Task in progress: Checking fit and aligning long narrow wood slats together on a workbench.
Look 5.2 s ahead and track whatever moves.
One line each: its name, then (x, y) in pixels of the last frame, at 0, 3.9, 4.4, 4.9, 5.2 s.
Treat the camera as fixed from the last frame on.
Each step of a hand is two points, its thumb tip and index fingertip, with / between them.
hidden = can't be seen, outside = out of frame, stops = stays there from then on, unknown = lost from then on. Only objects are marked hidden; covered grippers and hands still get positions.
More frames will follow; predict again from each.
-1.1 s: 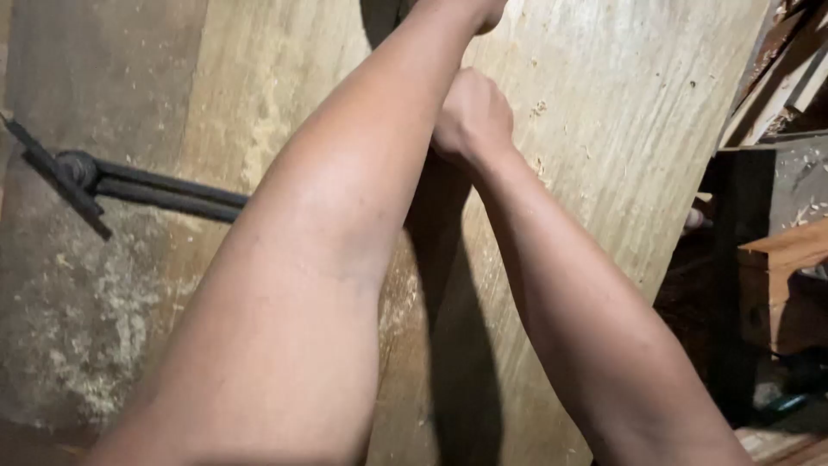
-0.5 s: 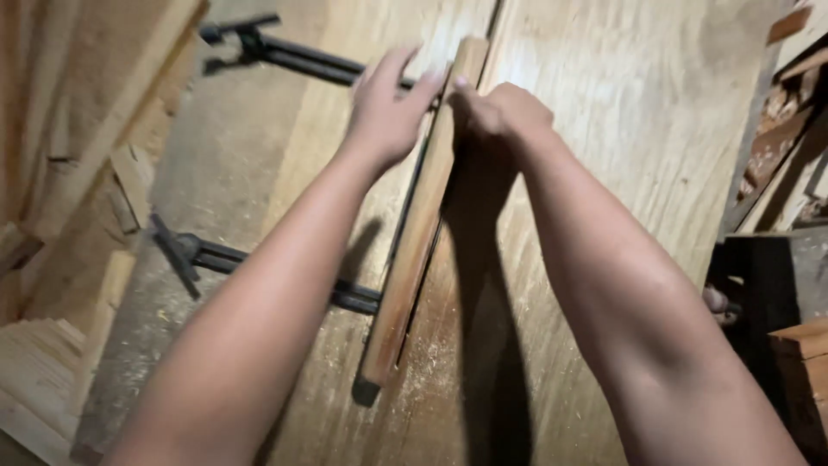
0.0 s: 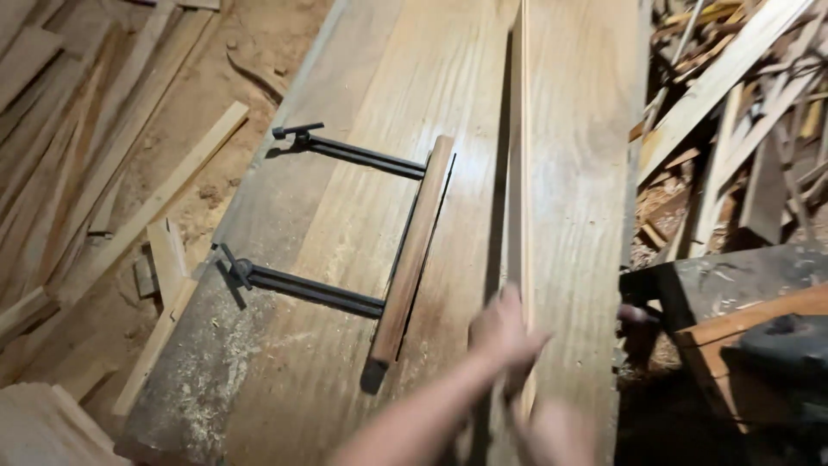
long pale wood slat: (520, 207) (128, 399) hidden hidden hidden

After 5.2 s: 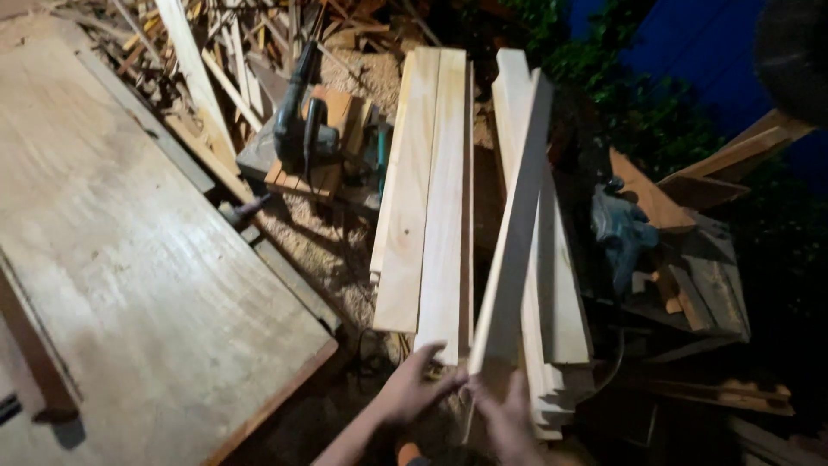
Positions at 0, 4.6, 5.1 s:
long pale wood slat: (512, 227) (90, 459) (76, 438)
right hand: (478, 377)/(519, 371) (22, 405)/(71, 372) (13, 386)/(55, 356)

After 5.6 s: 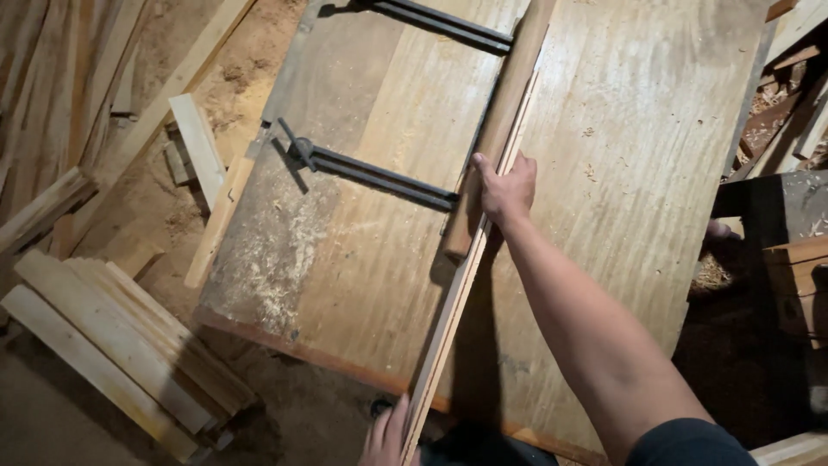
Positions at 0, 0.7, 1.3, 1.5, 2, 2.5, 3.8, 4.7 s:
long pale wood slat: (474, 259) (497, 175) (509, 131) (512, 112) (538, 55) (550, 27) (536, 67) (538, 45)
right hand: (476, 157)/(501, 157) (492, 102)/(513, 102) (506, 58)/(524, 66) (509, 44)/(546, 45) (540, 183)/(544, 176) (414, 328)/(441, 303) (470, 120)/(521, 115) (561, 259)/(577, 247)

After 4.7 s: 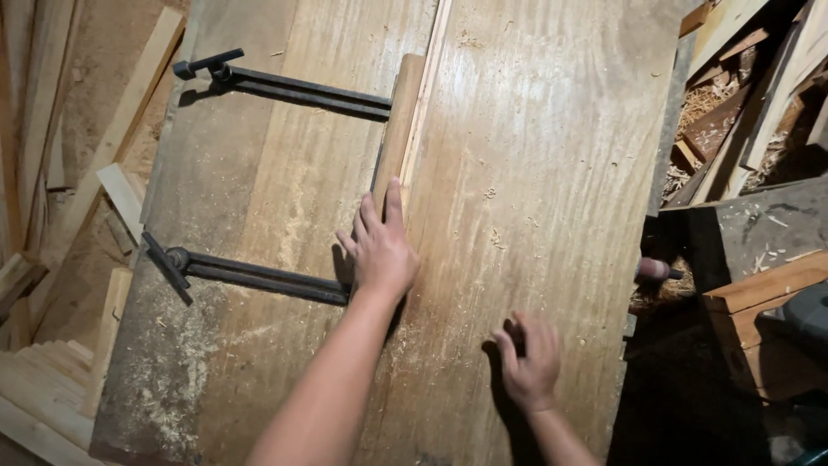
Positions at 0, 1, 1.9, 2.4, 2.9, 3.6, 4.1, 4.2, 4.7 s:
long pale wood slat: (423, 104) (433, 30) (464, 144) (332, 234) (200, 324) (210, 260) (198, 257) (200, 265) (200, 265)
left hand: (402, 246)/(388, 177) (433, 138)/(420, 63) (382, 366)/(390, 312) unknown
right hand: (494, 334)/(513, 315) (486, 340)/(508, 314) (493, 327)/(514, 302) (414, 464)/(414, 444) (219, 420)/(219, 400) (301, 381)/(298, 366) (303, 373)/(305, 356) (235, 393)/(218, 385) (233, 454)/(230, 438)

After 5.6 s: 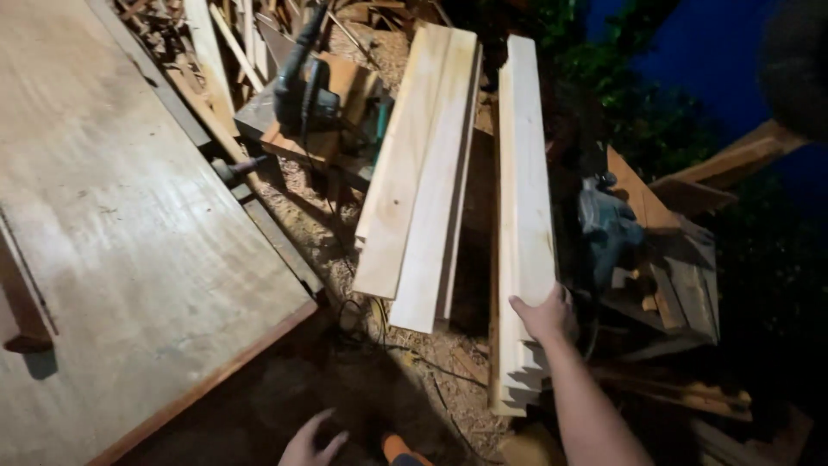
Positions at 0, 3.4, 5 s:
long pale wood slat: (532, 181) (111, 424) (82, 351)
right hand: (510, 298)/(555, 279) (21, 355)/(63, 348) outside/(33, 275)

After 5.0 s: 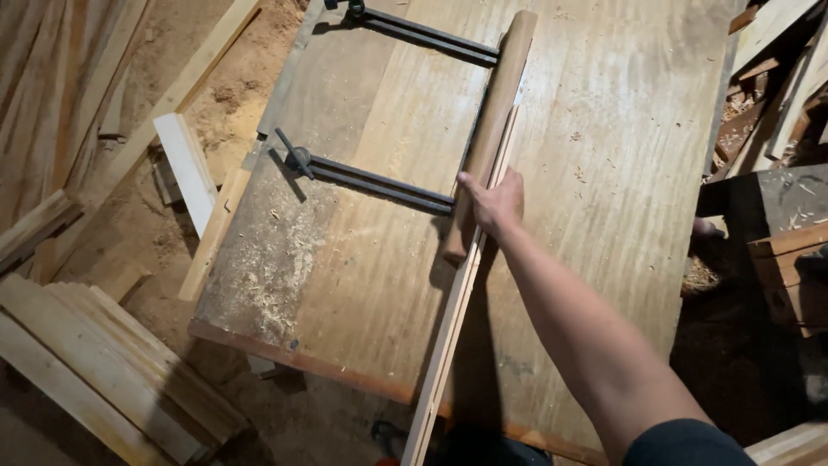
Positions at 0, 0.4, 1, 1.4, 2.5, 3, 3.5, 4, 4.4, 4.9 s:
long pale wood slat: (466, 278) (471, 246) (480, 212) (484, 189) (508, 120) (515, 92) (518, 80) (521, 81) (522, 74) (525, 68)
right hand: (461, 177)/(495, 173) (468, 143)/(495, 145) (481, 97)/(507, 115) (485, 72)/(511, 94) (501, 148)/(499, 150) (503, 131)/(497, 127) (519, 209)/(517, 201) (451, 240)/(463, 223) (459, 221)/(470, 210) (466, 196)/(482, 185)

